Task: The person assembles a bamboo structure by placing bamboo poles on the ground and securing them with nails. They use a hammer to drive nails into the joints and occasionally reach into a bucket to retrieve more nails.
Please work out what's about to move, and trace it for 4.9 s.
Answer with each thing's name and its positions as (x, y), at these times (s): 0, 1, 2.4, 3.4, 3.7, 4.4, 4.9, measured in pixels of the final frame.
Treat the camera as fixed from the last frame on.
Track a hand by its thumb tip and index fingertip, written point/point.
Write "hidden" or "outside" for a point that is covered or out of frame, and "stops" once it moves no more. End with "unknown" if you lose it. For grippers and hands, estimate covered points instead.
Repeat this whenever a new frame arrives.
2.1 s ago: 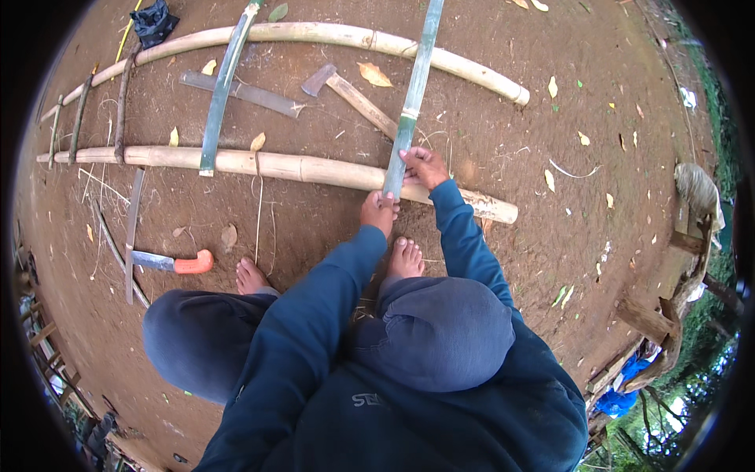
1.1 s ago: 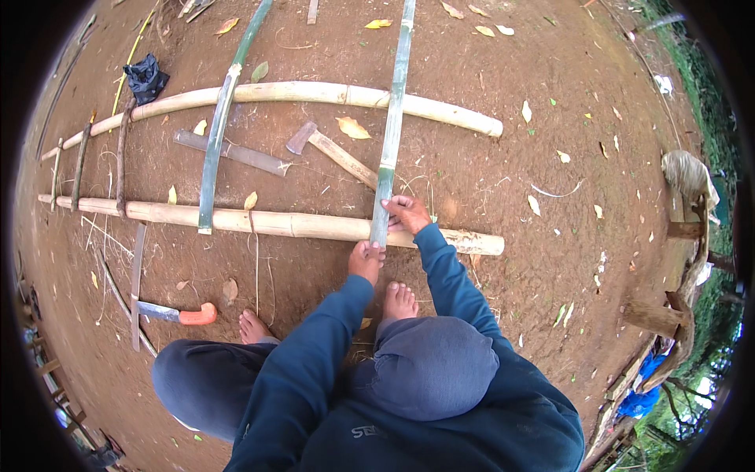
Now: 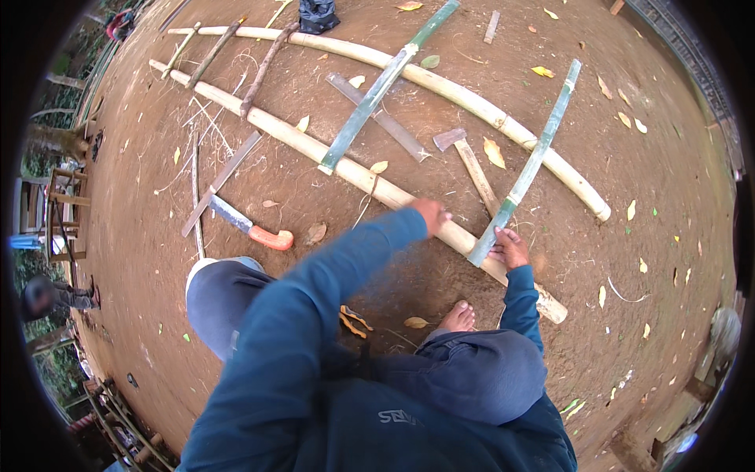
small metal nail: hidden hidden hidden hidden (227, 199) (424, 206) (479, 250)
left hand: (447, 214)/(438, 213) (207, 215)/(207, 218) (238, 291)/(240, 288) (200, 232)/(203, 228) (225, 207)/(229, 194) (427, 214)/(431, 211) (470, 259)/(474, 261)
right hand: (497, 227)/(495, 234) (523, 234)/(522, 233) (524, 233)/(523, 229) (511, 236)/(512, 233) (503, 235)/(504, 232) (496, 233)/(498, 231) (507, 199)/(512, 196)

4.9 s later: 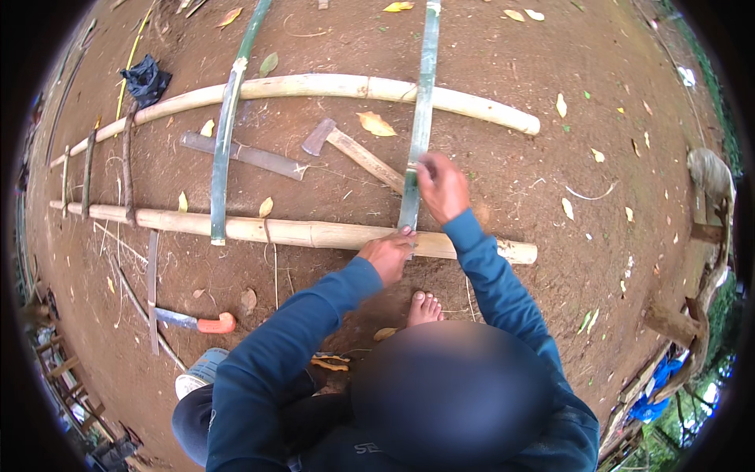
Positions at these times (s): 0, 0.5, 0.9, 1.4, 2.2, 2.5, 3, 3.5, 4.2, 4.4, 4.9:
green split bamboo slat: (422, 116) (419, 114) (425, 119) (423, 118) (424, 84) (426, 83) (425, 82) (424, 106) (427, 110) stops
hatchet with wooden handle: (355, 152) (338, 141) (445, 83) (436, 87) (434, 91) (435, 91) (436, 93) (459, 101) (486, 83) (465, 84) (451, 149)
small metal nail: (408, 240) hidden hidden hidden (419, 88) (421, 87) (422, 88) (426, 89) stops
left hand: (403, 254)/(409, 253) (404, 261)/(410, 252) (409, 257)/(410, 254) (413, 240)/(415, 234) (414, 88)/(418, 87) (414, 88)/(418, 86) (416, 89)/(418, 87) (418, 93)/(419, 87) (421, 96)/(423, 90) stops
right hand: (411, 172)/(417, 164) (336, 151)/(344, 143) (423, 95)/(428, 96) (422, 101)/(439, 93) (422, 103)/(439, 98) (422, 103)/(439, 97) (423, 103)/(439, 98) (450, 112)/(457, 107) (471, 95)/(477, 94) (462, 104)/(469, 103) (431, 155)/(440, 157)

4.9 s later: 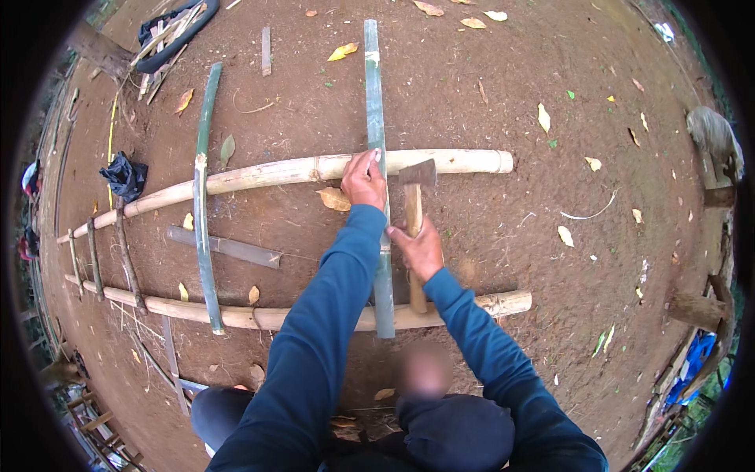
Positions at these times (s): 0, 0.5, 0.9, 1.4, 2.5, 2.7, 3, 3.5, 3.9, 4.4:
hatchet with wooden handle: (414, 215) (406, 220) (404, 218) (421, 214) (416, 176) (480, 141) (419, 149) (462, 176) (403, 166) (445, 251)
left hand: (374, 159)/(375, 150) (375, 246)/(378, 241) (380, 258)/(392, 259) (386, 255)/(392, 266) (394, 259)/(396, 268) (388, 263)/(389, 273) (386, 264)/(388, 274) (392, 259)/(394, 268) (389, 261)/(390, 269) (380, 257)/(380, 265)
right hand: (394, 225)/(406, 223) (383, 230)/(394, 228) (381, 229)/(390, 229) (408, 221)/(417, 223) (412, 192)/(416, 193) (438, 169)/(429, 159) (411, 175)/(412, 183) (412, 178)/(416, 180) (409, 175)/(419, 185) (427, 263)/(434, 279)

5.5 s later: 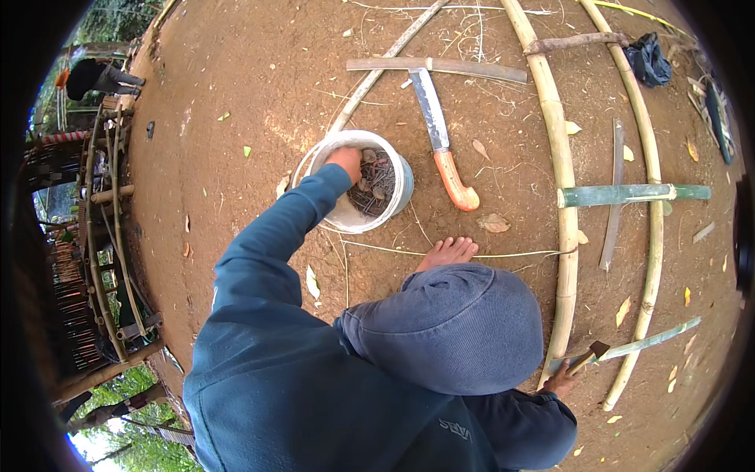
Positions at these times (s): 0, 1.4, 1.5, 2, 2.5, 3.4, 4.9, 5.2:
green split bamboo slat: (631, 348) (626, 348) (628, 351) (623, 353) (624, 330) (622, 335) (623, 342) (623, 343)
hatchet with wooden handle: (583, 362) (580, 361) (582, 364) (577, 364) (572, 338) (571, 342) (551, 392) (545, 395)
small metal nail: hidden hidden hidden (358, 164) (441, 235) (560, 352) (558, 358) (560, 359)
left hand: (358, 168)/(358, 163) (363, 170)/(362, 165) (369, 169)/(368, 165) (361, 151)/(356, 153) (436, 26)/(441, 9) (560, 343)/(561, 341) (550, 350)/(556, 353) (550, 352)/(558, 355)
right hand: (569, 358)/(574, 367) (566, 359)/(572, 368) (567, 360)/(573, 370) (563, 360)/(570, 367) (559, 340)/(565, 346) (558, 346)/(559, 345) (542, 402)/(547, 397) (538, 397)/(543, 393)

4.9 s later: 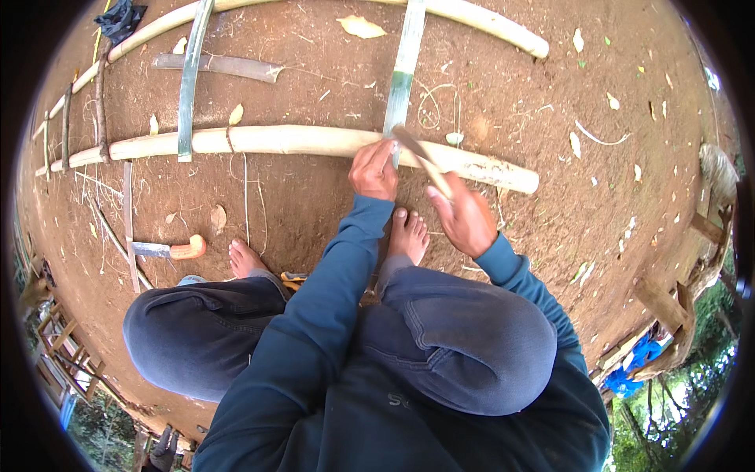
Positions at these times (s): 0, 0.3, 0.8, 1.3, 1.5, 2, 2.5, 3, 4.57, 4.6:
hatchet with wooden handle: (433, 172) (440, 179) (442, 171) (448, 157) (431, 172) (514, 172) (432, 174) (462, 178) hidden hidden
left hand: (386, 151)/(392, 142) (388, 153)/(394, 141) (389, 157)/(392, 141) (385, 155)/(389, 159) (388, 157)/(393, 161) (387, 157)/(391, 156) (389, 159)/(393, 162) (388, 158)/(392, 163) unknown
right hand: (441, 194)/(446, 177) (433, 196)/(440, 180) (433, 184)/(440, 182) (439, 180)/(441, 172) (434, 194)/(439, 183) (459, 191)/(453, 187) (439, 192)/(439, 187) (429, 186)/(432, 182) (399, 175)/(404, 165) (399, 166)/(403, 156)

